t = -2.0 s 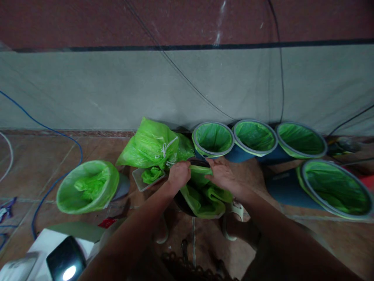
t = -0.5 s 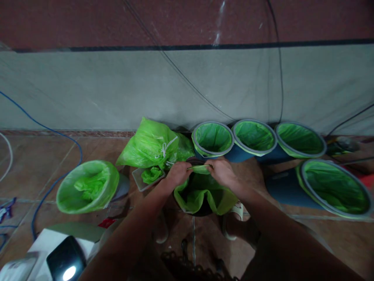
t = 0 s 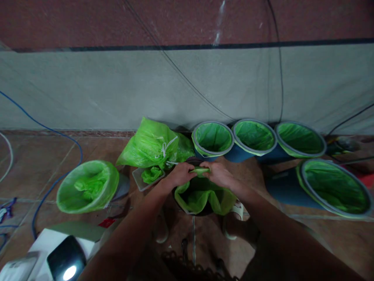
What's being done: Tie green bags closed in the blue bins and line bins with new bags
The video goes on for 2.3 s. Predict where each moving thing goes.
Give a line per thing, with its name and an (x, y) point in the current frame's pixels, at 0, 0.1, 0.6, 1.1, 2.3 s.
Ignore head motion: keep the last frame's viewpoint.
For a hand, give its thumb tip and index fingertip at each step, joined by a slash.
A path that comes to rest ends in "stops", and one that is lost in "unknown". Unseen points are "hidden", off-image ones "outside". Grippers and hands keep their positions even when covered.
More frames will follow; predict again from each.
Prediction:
left hand: (196, 174)/(193, 177) (195, 173)/(192, 177) (189, 170)/(188, 170) (184, 165)/(186, 166) (192, 166)/(193, 166)
right hand: (204, 174)/(199, 167) (206, 173)/(201, 170) (208, 170)/(204, 169) (213, 167)/(209, 169) (206, 169)/(205, 167)

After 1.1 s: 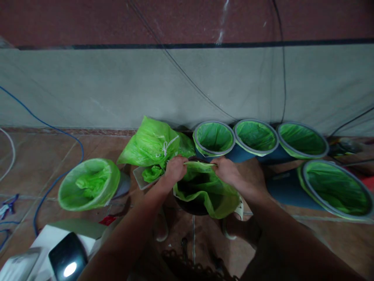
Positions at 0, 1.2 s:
left hand: (184, 164)/(187, 165) (193, 165)/(193, 166)

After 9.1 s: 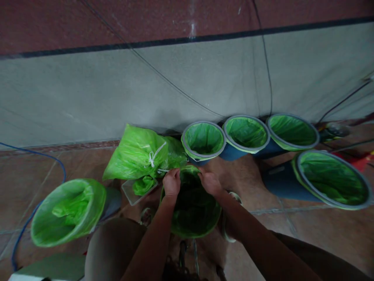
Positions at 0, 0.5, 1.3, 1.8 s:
left hand: (178, 172)/(180, 170) (175, 173)/(171, 162) (180, 171)/(179, 175) (171, 179)/(173, 171)
right hand: (200, 173)/(198, 170) (211, 180)/(209, 180) (200, 170)/(198, 174) (200, 176)/(198, 175)

